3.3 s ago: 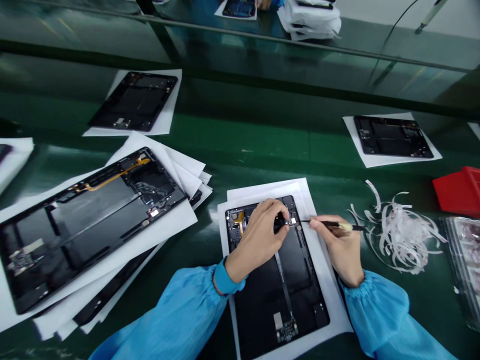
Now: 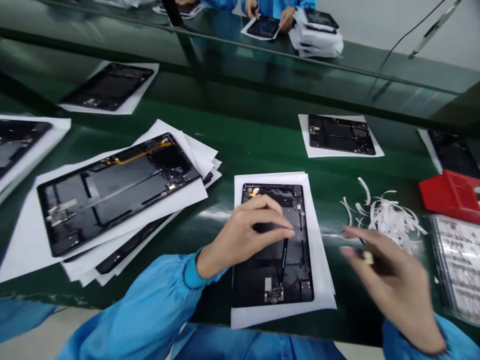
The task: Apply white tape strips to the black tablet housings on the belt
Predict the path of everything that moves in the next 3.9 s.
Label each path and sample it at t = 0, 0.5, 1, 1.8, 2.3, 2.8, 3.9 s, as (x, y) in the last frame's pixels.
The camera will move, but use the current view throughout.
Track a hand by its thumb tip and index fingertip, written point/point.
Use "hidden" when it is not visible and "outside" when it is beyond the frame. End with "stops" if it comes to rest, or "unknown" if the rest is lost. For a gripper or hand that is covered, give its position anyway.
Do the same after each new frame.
black tweezers with cream tape wrap: (367, 256) (300, 216) (294, 215) (292, 216) (288, 219) (285, 219) (294, 213)
left hand: (293, 232)/(293, 232) (280, 287)/(280, 256) (280, 308)/(282, 285) (283, 309)/(283, 277) (282, 310)/(283, 278) (282, 309)/(284, 280) (285, 311)/(280, 253)
right hand: (347, 247)/(346, 231) (283, 221)/(285, 218) (280, 218)/(282, 218) (280, 217)/(279, 215) (287, 216)/(279, 216) (291, 219)/(278, 217) (293, 210)/(287, 199)

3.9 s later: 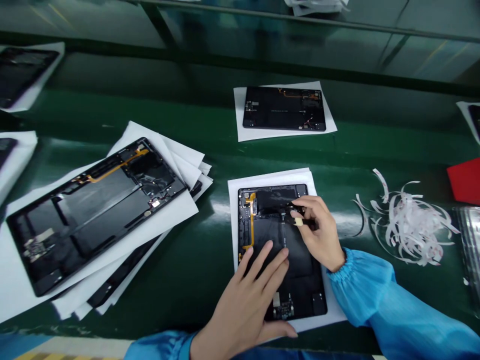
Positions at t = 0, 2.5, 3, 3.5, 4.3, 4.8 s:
black tweezers with cream tape wrap: (300, 221) hidden hidden (366, 240) (339, 227) (337, 221)
black tablet housing on white sheet: (284, 108) (252, 100) (283, 238) (278, 264) stops
left hand: (297, 330)/(288, 263) (213, 74)/(215, 79) (276, 295)/(280, 255) unknown

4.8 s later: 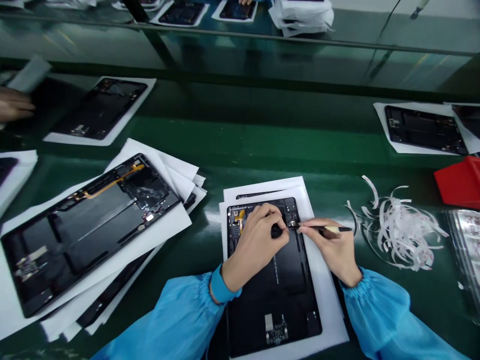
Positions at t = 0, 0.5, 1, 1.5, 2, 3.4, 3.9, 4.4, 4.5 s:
black tweezers with cream tape wrap: (328, 229) (328, 228) (332, 228) (277, 230) outside (441, 261) (300, 248) (282, 248) (281, 245)
white tape strip: hidden hidden hidden hidden (279, 325) (426, 251) hidden hidden hidden
left hand: (282, 229)/(284, 233) (281, 229)/(284, 232) (284, 227)/(287, 223) (260, 316)/(262, 324) (274, 351)/(293, 334) outside (276, 248)/(273, 231) (255, 345)/(263, 317) outside/(276, 328)
right hand: (301, 227)/(302, 228) (302, 228)/(303, 229) (312, 226)/(312, 228) (273, 235)/(270, 228) outside (446, 258)/(446, 232) (272, 252)/(276, 227) (267, 254)/(261, 228) (265, 254)/(260, 226)

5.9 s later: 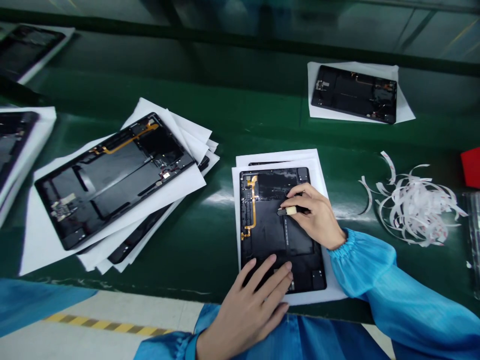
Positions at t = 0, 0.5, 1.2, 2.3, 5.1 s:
black tweezers with cream tape wrap: (293, 210) (292, 211) (290, 211) (291, 209) (348, 70)
right hand: (292, 207)/(280, 208) (291, 208)/(280, 208) (295, 208)/(280, 208) (293, 206)/(281, 208) (329, 68)/(332, 74)

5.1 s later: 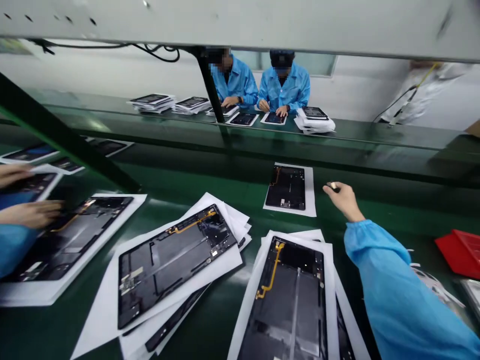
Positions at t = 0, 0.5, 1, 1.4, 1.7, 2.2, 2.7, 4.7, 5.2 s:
black tweezers with cream tape wrap: (334, 186) (365, 297) (350, 288) (352, 289) (351, 287) (344, 289) (354, 294) hidden (337, 308)
white tape strip: hidden hidden hidden hidden hidden hidden hidden (305, 334) (315, 334)
right hand: (323, 185)/(325, 186) (346, 295)/(343, 300) (332, 281)/(332, 281) (332, 282)/(332, 282) (330, 278)/(332, 279) (324, 282)/(324, 283) (332, 285)/(331, 287) unknown

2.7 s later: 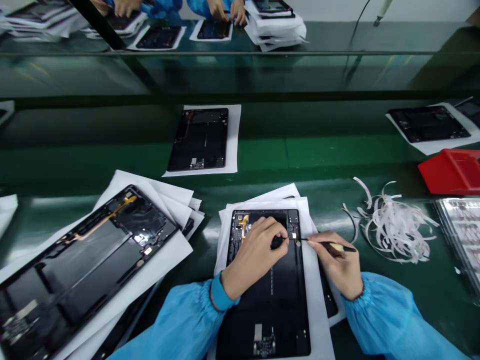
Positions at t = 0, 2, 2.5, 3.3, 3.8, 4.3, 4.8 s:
black tweezers with cream tape wrap: (333, 246) hidden (315, 265) (317, 290) (295, 256) (290, 246) (287, 248)
white tape strip: hidden (280, 302) (292, 296) hidden hidden hidden hidden
left hand: (282, 239)/(285, 243) (279, 325)/(290, 320) unknown

